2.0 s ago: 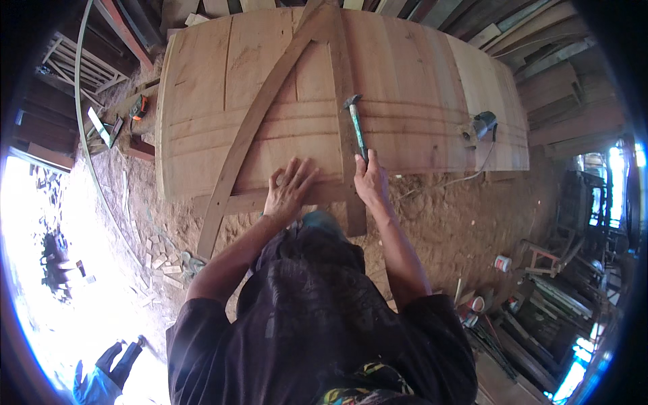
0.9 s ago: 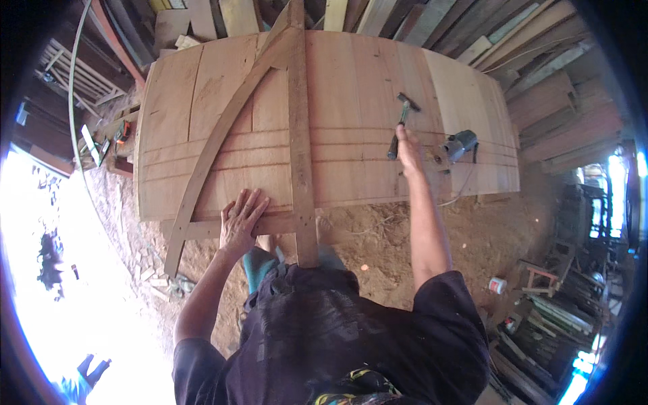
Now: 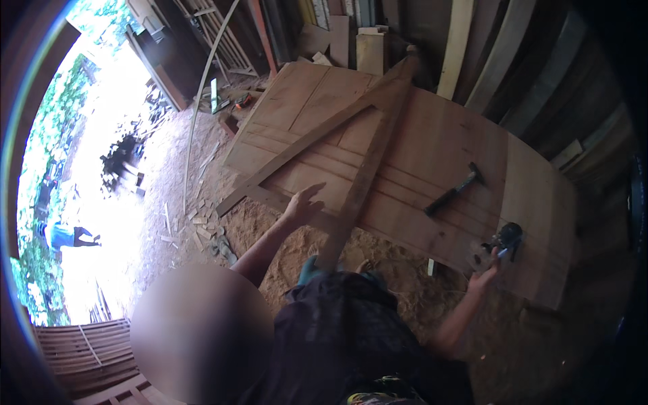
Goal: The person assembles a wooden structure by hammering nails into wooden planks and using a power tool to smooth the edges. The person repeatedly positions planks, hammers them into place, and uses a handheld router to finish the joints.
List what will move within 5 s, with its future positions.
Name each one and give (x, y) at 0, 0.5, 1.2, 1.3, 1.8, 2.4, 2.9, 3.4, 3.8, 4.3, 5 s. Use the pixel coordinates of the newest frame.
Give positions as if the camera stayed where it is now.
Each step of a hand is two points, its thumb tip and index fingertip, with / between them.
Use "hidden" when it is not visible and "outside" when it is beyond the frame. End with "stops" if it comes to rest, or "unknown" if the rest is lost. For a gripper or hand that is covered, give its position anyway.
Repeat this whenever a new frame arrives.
blue handheld trim router: (502, 244) (425, 238) (335, 254) (335, 254) (342, 250) (403, 149) (388, 131) (378, 132) (382, 139) (379, 138) (394, 141)
left hand: (323, 205)/(324, 182) (452, 217)/(450, 217) (381, 225)/(394, 221) (378, 232)/(387, 226) (387, 229)/(392, 220) (372, 167)/(370, 147) (374, 173)/(375, 151) (374, 177)/(375, 154) (371, 180)/(376, 159) (371, 179)/(375, 158) (383, 147)/(383, 132)
right hand: (496, 250)/(494, 244) (399, 267)/(426, 243) (333, 270)/(353, 255) (332, 271)/(351, 258) (339, 270)/(355, 261) (389, 178)/(409, 171) (392, 164)/(410, 154) (388, 171)/(414, 159) (384, 172)/(419, 159) (384, 177)/(417, 163) (383, 174)/(407, 163)

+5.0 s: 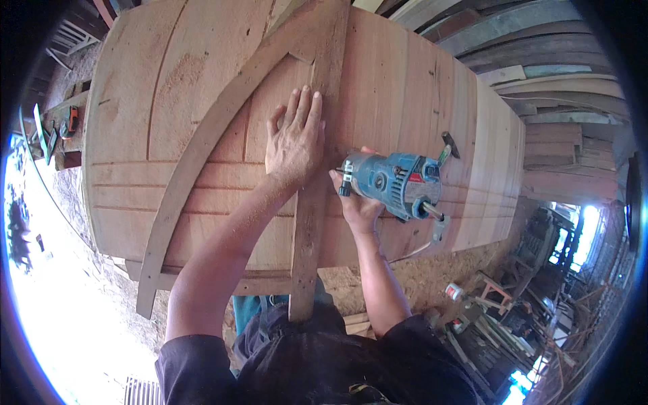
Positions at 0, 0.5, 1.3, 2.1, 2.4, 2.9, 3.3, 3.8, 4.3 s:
blue handheld trim router: (390, 181) (393, 142) (402, 74) (402, 31) (405, 11) outside outside outside (430, 150)
right hand: (332, 173)/(369, 152) (336, 139)/(369, 119) (344, 81)/(364, 70) (351, 39)/(382, 29) (353, 23)/(391, 10) (354, 11)/outside (353, 1)/outside outside (363, 142)/(401, 120)

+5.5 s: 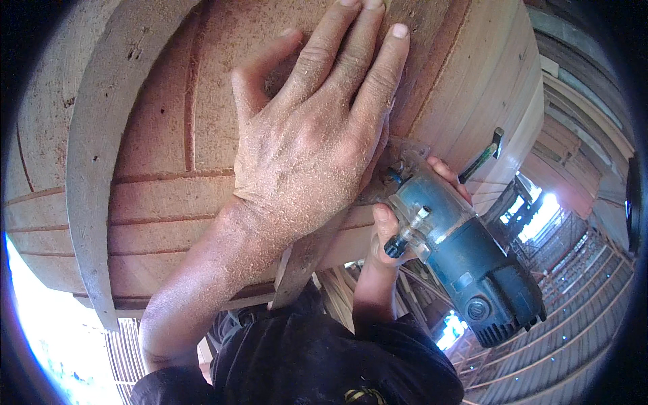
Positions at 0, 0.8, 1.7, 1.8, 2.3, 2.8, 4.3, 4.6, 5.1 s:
blue handheld trim router: (464, 258) (496, 109) hidden hidden (451, 241) (413, 315) (488, 177) (488, 174) (496, 190)
right hand: (357, 204)/(453, 181) (421, 58)/(475, 55) unknown

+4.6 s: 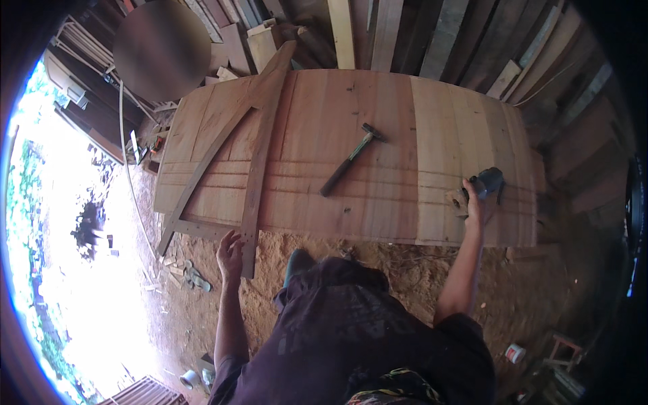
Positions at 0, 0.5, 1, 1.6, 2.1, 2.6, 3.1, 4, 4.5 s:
hammer with green and black handle: (350, 159) (350, 159) (350, 159) (350, 159) (350, 159) (383, 157) (367, 153) (249, 189) (247, 181)
triangular wooden template with curved side: (259, 159) (259, 159) (268, 166) (274, 161) (231, 161) (205, 176) (253, 205) (268, 253) (269, 252)
left hand: (236, 241)/(232, 230) (240, 253)/(241, 219) (251, 238)/(252, 213) (256, 243)/(259, 220) (229, 234)/(225, 200) (144, 213)/(151, 204) (139, 259)/(169, 253) (193, 279)/(213, 278) (199, 272)/(216, 274)
right hand: (464, 178)/(467, 181) (461, 190)/(466, 201) (287, 222)/(288, 230) (299, 220)/(295, 223) (317, 195)/(320, 201) (363, 171)/(382, 164) (359, 174)/(365, 171) (262, 200)/(269, 195) (267, 200)/(274, 195)

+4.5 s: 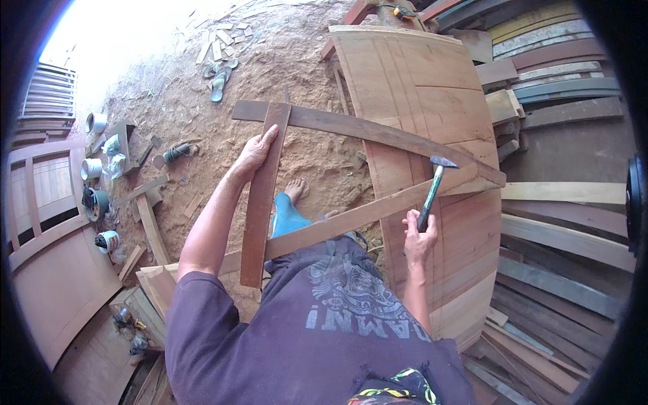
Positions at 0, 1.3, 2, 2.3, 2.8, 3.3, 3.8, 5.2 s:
hammer with green and black handle: (431, 193) (418, 174) (374, 147) (374, 147) (419, 166) (410, 159) (369, 146) (366, 132)
triangular wooden template with curved side: (349, 220) (357, 213) (354, 212) (353, 211) (362, 205) (330, 202) (303, 200) (303, 192)
left hand: (275, 126)/(278, 146) (265, 132)/(270, 150) (265, 134)/(269, 149) (265, 134)/(268, 148) (260, 131)/(264, 147) (212, 147)/(219, 164) (187, 170)/(196, 188) (182, 172)/(189, 186)
right hand: (407, 208)/(411, 210) (406, 199)/(407, 201) (384, 175)/(385, 151) (384, 176)/(386, 153) (396, 187)/(405, 192) (382, 179)/(388, 183) (353, 175)/(360, 180) (375, 166)/(380, 142)

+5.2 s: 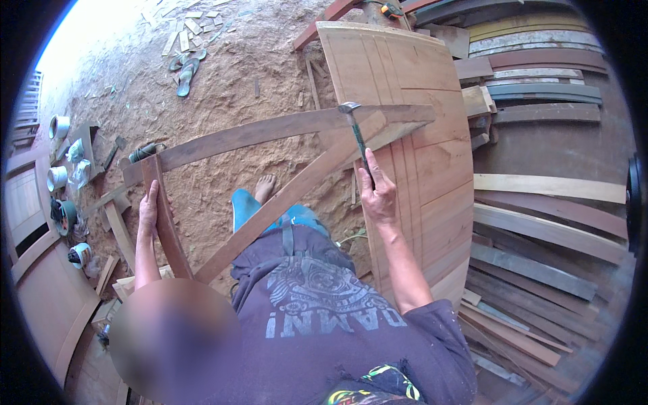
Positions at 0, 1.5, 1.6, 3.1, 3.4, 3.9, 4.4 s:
hammer with green and black handle: (359, 142) (399, 250) (403, 260) (350, 301) (342, 303) (339, 284) (339, 280)
triangular wooden template with curved side: (287, 196) (352, 165) (362, 174) (391, 225) (388, 244) (389, 228) (389, 222)
left hand: (155, 181)/(163, 195) (136, 159)/(181, 100) (164, 191)/(200, 117) (311, 190)/(297, 167) (339, 183)/(334, 157) (357, 159)/(355, 140) (356, 151)/(355, 131)
right hand: (361, 171)/(368, 148) (371, 255)/(364, 259) (375, 262)/(367, 267) (332, 303)/(331, 302) (322, 296)/(325, 297) (324, 275)/(326, 278) (326, 270)/(327, 273)

